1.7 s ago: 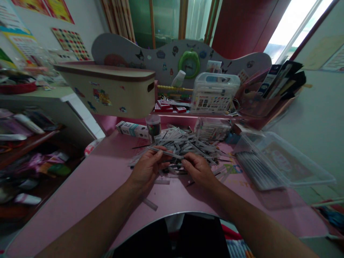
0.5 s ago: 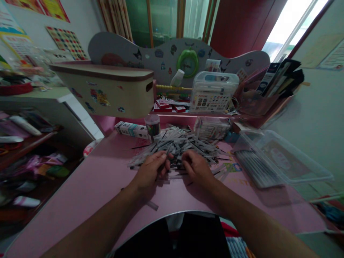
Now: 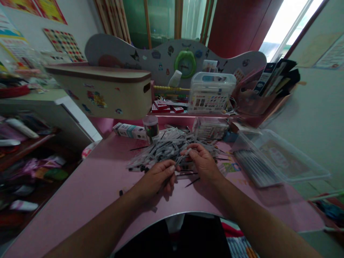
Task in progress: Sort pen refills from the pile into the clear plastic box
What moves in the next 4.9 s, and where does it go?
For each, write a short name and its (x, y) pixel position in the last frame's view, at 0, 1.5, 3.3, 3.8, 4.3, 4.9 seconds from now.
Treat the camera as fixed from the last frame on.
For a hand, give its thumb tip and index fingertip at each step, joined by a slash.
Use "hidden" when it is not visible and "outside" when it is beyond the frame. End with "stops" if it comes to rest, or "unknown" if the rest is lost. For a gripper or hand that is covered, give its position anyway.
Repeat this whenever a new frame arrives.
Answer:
left hand: (178, 167)/(179, 171) (176, 169)/(182, 170) (155, 152)/(152, 140) (153, 152)/(151, 140) (146, 145)/(145, 138) (157, 151)/(159, 148)
right hand: (188, 151)/(188, 149) (182, 161)/(180, 164) (279, 168)/(288, 176) unknown

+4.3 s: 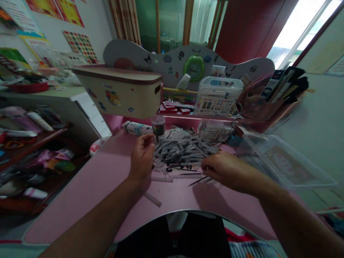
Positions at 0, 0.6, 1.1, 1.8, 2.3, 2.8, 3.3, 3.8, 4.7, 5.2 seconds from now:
translucent grey pen: hidden hidden (182, 154) (177, 153) (178, 151) (178, 153) (181, 158) (172, 137) (169, 156) (172, 153)
left hand: (154, 143)/(153, 136) (163, 149)/(166, 147) (170, 153)/(172, 153) (170, 151)/(169, 152) (166, 147)/(164, 149) (167, 149)/(166, 151) (175, 164)/(179, 161) (173, 156)/(173, 156) (176, 163)/(165, 136) (176, 161)/(170, 140)
right hand: (206, 171)/(207, 177) (184, 173)/(183, 175) (191, 162)/(188, 156) (194, 174)/(191, 175) (199, 159)/(199, 160) (201, 160)/(198, 160) (196, 157)/(194, 157) (215, 140)/(214, 136) (196, 167)/(192, 170) (192, 168)/(191, 172)

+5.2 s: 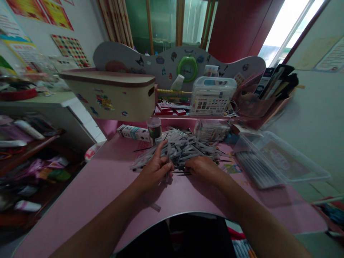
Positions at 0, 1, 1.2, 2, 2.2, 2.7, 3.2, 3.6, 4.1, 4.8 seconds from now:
translucent grey pen: (169, 156) (176, 162) (176, 162) (179, 162) (179, 162) (180, 161) (180, 162) (180, 162) (180, 162) (159, 155)
left hand: (173, 164)/(167, 142) (174, 166)/(180, 163) (174, 165)/(180, 162) (173, 165)/(179, 162) (173, 167)/(179, 163) (173, 166)/(179, 163) (173, 167)/(180, 163) (173, 166)/(180, 164) (173, 167)/(180, 164) (163, 150)/(160, 150)
right hand: (191, 169)/(189, 173) (188, 159)/(186, 158) (188, 160)/(187, 159) (188, 162)/(187, 161) (187, 158)/(193, 167) (188, 158)/(194, 166) (188, 159)/(190, 163) (188, 160)/(191, 165) (189, 160)/(189, 162) (196, 166)/(194, 168)

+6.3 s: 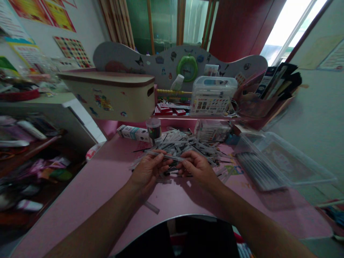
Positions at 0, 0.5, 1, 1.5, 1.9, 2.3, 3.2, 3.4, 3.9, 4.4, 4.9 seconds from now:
left hand: (164, 155)/(163, 153) (169, 157)/(165, 156) (169, 158)/(165, 156) (169, 157)/(165, 156) (170, 158)/(166, 157) (176, 164)/(172, 163) (166, 155)/(166, 152) (165, 154)/(165, 151) (165, 155)/(165, 152) (161, 152)/(161, 149) (163, 152)/(163, 150)
right hand: (180, 161)/(181, 159) (180, 165)/(177, 171) (179, 165)/(178, 172) (179, 166)/(180, 174) (178, 165)/(177, 173) (176, 170)/(170, 172) (282, 158)/(286, 165) (278, 168)/(285, 175) (270, 154)/(284, 166) (212, 155)/(213, 162) (199, 165)/(196, 165)

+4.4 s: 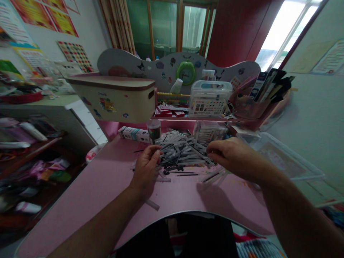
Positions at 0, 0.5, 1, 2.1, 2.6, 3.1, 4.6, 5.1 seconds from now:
translucent grey pen: hidden hidden (180, 167) (161, 154) (160, 154) (160, 154) (173, 164) (159, 152)
left hand: (161, 151)/(161, 149) (163, 151)/(163, 150) (172, 164)/(171, 155) (160, 151)/(163, 153) (159, 150)/(162, 152) (155, 149)/(158, 152) (168, 157)/(170, 160) (157, 151)/(160, 151)
right hand: (209, 154)/(210, 160) (197, 164)/(194, 164) (193, 166)/(193, 166) (192, 173)/(188, 174) (195, 174)/(193, 173) (199, 171)/(198, 169) (185, 167)/(187, 168) (178, 174)/(177, 177)

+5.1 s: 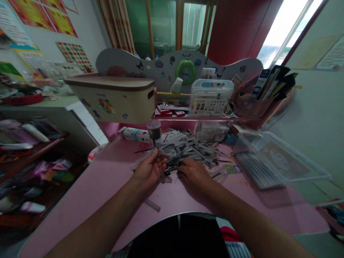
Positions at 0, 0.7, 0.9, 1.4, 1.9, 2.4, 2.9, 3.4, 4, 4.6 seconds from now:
translucent grey pen: (160, 152) (170, 155) (172, 156) (171, 157) (172, 157) (173, 158) (174, 158) (174, 158) stops
left hand: (158, 151)/(161, 152) (162, 154)/(165, 153) (164, 155)/(167, 153) (165, 156)/(167, 154) (166, 157)/(168, 155) (167, 157)/(170, 155) (169, 157)/(171, 156) (169, 157)/(171, 155) (167, 155)/(169, 154) (167, 154)/(169, 154)
right hand: (180, 174)/(178, 177) (187, 158)/(188, 155) (187, 156)/(189, 154) (185, 158)/(188, 155) (184, 159)/(186, 157) (186, 161)/(187, 159) (188, 160)/(187, 159) unknown

